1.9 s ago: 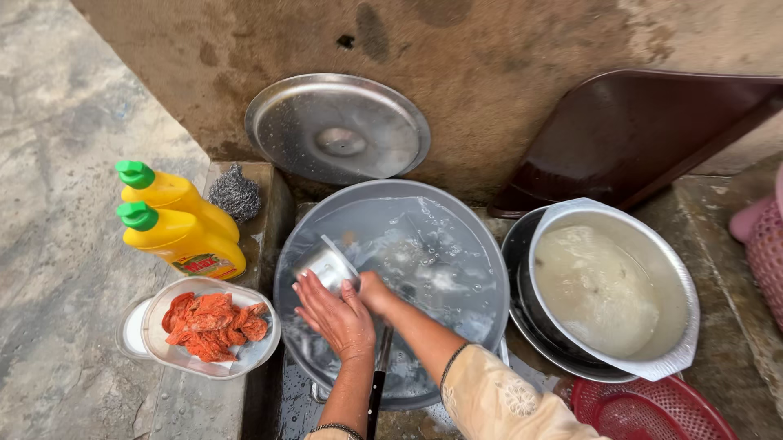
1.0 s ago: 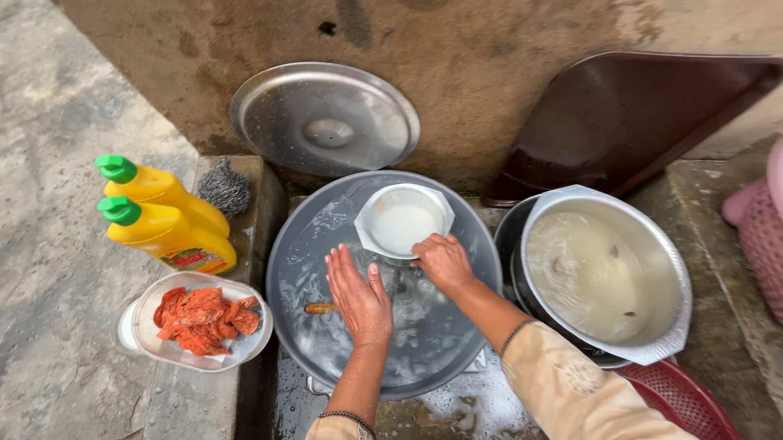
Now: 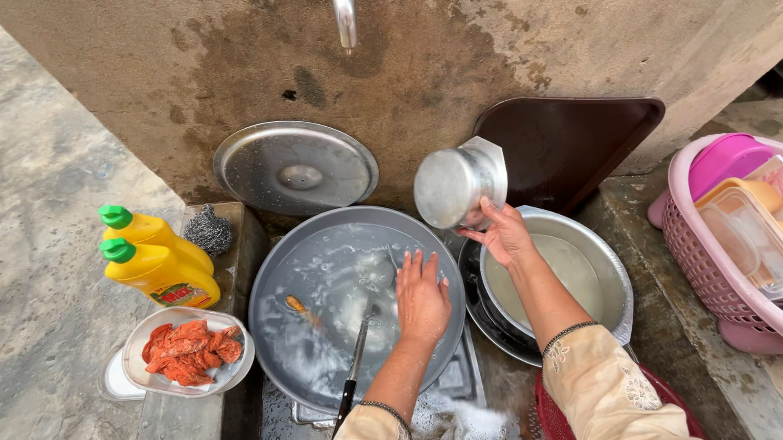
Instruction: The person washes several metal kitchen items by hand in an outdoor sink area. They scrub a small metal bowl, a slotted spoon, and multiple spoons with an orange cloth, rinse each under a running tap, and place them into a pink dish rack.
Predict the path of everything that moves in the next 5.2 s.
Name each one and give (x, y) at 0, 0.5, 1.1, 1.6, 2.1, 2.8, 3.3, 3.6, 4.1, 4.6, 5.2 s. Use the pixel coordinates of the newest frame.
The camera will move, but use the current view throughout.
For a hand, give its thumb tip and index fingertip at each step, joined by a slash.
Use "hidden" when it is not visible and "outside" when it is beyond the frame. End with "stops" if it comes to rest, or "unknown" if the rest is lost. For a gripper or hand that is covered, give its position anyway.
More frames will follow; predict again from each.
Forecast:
small metal bowl: (459, 185) (416, 302) (407, 323) (409, 267) (433, 217) (440, 220) (374, 354) (392, 317) (432, 260) (474, 188) (378, 345)
slotted spoon with black handle: (357, 356) (357, 356) (357, 356) (357, 356) (357, 356) (321, 360) (294, 364) (291, 349) (334, 327) stops
left hand: (442, 281)/(432, 255) (364, 291)/(348, 283) (404, 293)/(394, 288) (410, 300)/(400, 285) (414, 269)/(399, 236) (398, 280)/(383, 249) (319, 329)/(320, 318) (311, 322)/(309, 311) (372, 290)/(377, 264) (401, 269)/(397, 249) (340, 262)/(339, 263)
right hand: (486, 200)/(477, 203) (428, 320)/(428, 297) (405, 337)/(417, 323) (418, 309)/(424, 296) (438, 242)/(449, 235) (459, 248)/(457, 235) (389, 378)/(392, 361) (403, 346)/(410, 324) (441, 300)/(453, 288) (493, 211)/(487, 206) (387, 358)/(390, 352)

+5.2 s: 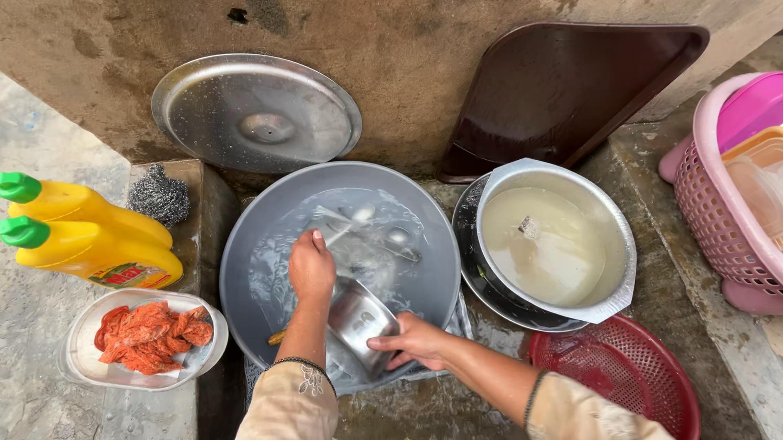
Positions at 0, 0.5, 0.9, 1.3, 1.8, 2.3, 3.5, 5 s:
small metal bowl: (361, 325) (395, 263) (422, 205) (460, 151) (388, 271) (362, 322) (470, 154) (350, 292)
left hand: (316, 233)/(315, 234) (350, 245)/(350, 245) (366, 232)/(359, 223) (400, 198)/(387, 183) (333, 212)/(331, 206) (345, 240)/(343, 244) (441, 209)/(456, 178) (363, 260)/(345, 256)
right hand: (371, 340)/(375, 331) (404, 311)/(410, 294) (430, 243)/(443, 234) (482, 173)/(472, 170) (409, 302)/(409, 284) (352, 332)/(374, 314) (485, 176)/(481, 176) (344, 285)/(339, 285)

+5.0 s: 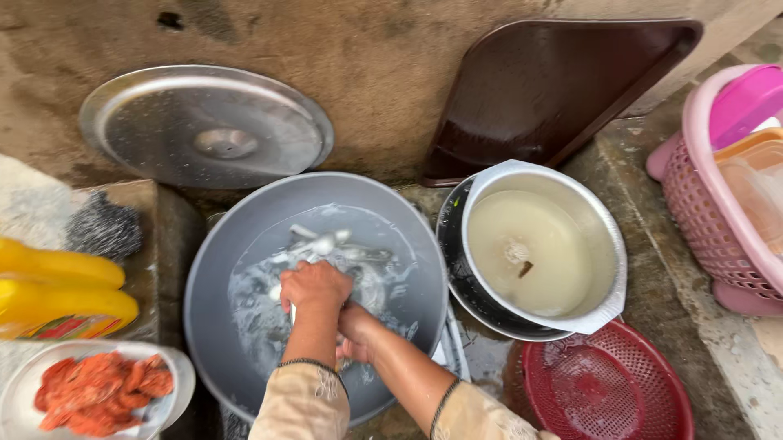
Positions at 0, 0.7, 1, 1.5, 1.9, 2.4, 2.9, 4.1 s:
small metal bowl: (328, 313) (346, 284) (365, 242) (420, 162) (349, 352) (331, 338) (370, 286) (442, 191)
wire whisk with wooden handle: hidden hidden (377, 305) (377, 305) (377, 305) (377, 305) (377, 305) (357, 252)
left hand: (341, 278)/(322, 274) (319, 310)/(312, 290) (334, 241)/(316, 228) (371, 202)/(355, 178) (330, 271)/(317, 281) (331, 296)/(321, 278) (327, 300)/(311, 286) (365, 247)/(362, 241)
right hand: (321, 306)/(317, 305) (352, 339)/(361, 327) (360, 290)/(379, 283) (437, 188)/(429, 185) (362, 361)/(370, 349) (337, 352)/(345, 342) (390, 336)/(396, 330) (470, 208)/(460, 205)

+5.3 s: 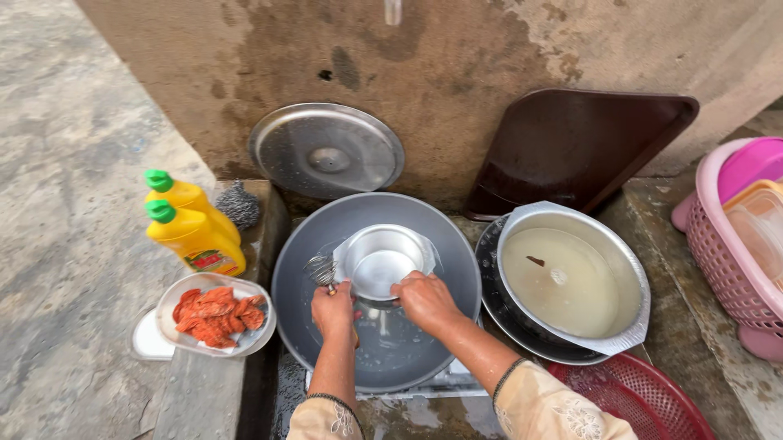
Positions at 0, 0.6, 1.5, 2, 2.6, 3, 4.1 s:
small metal bowl: (384, 263) (358, 293) (551, 260) (575, 266) (556, 259) (567, 280) (567, 280)
wire whisk with wooden handle: (330, 286) (305, 325) (491, 291) (494, 292) (409, 272) (154, 335) (36, 319)
orange cloth: (217, 315) (217, 315) (217, 315) (217, 315) (217, 315) (217, 315) (232, 271)
left hand: (347, 280)/(343, 287) (343, 314)/(334, 321) (467, 294)/(460, 295) (470, 295)/(464, 304) (409, 257)/(404, 258) (222, 243)/(249, 249) (194, 293)/(175, 291)
right hand: (401, 303)/(399, 299) (392, 320)/(388, 316) (523, 296)/(527, 297) (543, 291)/(546, 291) (489, 257)/(503, 255) (283, 255)/(284, 240) (221, 251)/(226, 249)

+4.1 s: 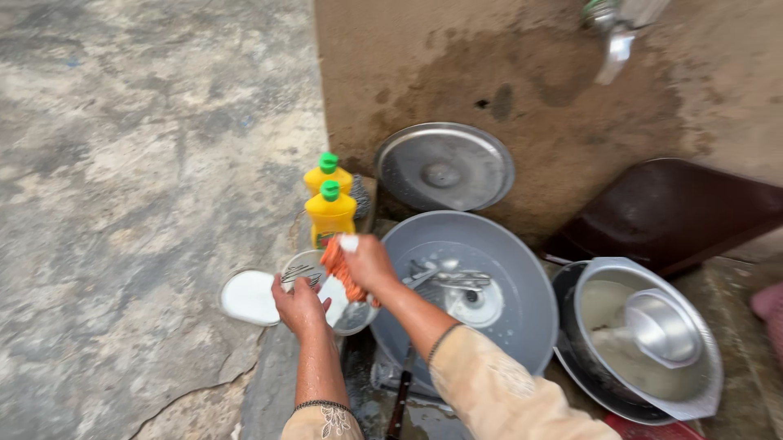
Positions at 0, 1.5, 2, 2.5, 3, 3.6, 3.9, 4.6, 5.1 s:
wire whisk with wooden handle: (303, 281) (497, 311) (455, 289) (489, 291) (505, 280) (499, 284) (471, 283) (472, 264) (464, 263)
orange cloth: (344, 266) (506, 242) (510, 241) (469, 263) (519, 224) (506, 217) (474, 245) (485, 238) (478, 259)
left hand: (306, 279)/(283, 274) (472, 253)/(490, 268) (410, 257)/(430, 248) (434, 254)/(449, 245) (502, 245)/(513, 243) (484, 256)/(501, 254) (451, 254)/(474, 249) (450, 247)/(467, 236) (408, 228)/(437, 214)
right hand: (339, 246)/(339, 245) (535, 207)/(518, 233) (550, 213)/(532, 201) (469, 278)/(491, 251) (540, 222)/(525, 217) (525, 215)/(518, 231) (494, 251)/(498, 250) (489, 256)/(493, 246) (480, 274)/(478, 250)

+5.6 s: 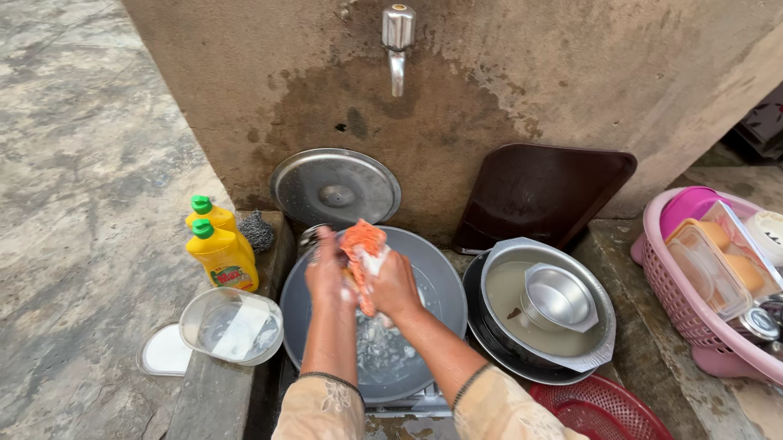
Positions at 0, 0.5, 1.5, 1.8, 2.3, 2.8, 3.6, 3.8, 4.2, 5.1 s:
wire whisk with wooden handle: (330, 259) (313, 333) (403, 160) (396, 169) (391, 174) (385, 160) (402, 172) (407, 180) (388, 170) (410, 163)
orange cloth: (363, 254) (287, 251) (226, 314) (226, 314) (226, 314) (226, 314) (226, 314) (226, 314) hidden hidden
chrome tap handle: (398, 27) (398, 27) (395, 10) (400, 23) (400, 23) (400, 23) (400, 23) (400, 23) (400, 23) (395, 28)
left hand: (322, 227)/(339, 235) (292, 298)/(292, 307) (397, 134)/(403, 133) (381, 138)/(395, 142) (377, 147)/(387, 150) (363, 131)/(379, 131) (388, 145)/(398, 145) (395, 149)/(403, 149) (378, 67)/(383, 78) (411, 26)/(390, 5)
right hand: (355, 258)/(356, 259) (267, 258)/(286, 229) (387, 40)/(381, 23) (412, 62)/(416, 60) (381, 129)/(377, 133) (403, 134)/(377, 148) (403, 148)/(397, 173) (400, 171)/(398, 183) (372, 179)/(368, 171) (392, 159)/(393, 164)

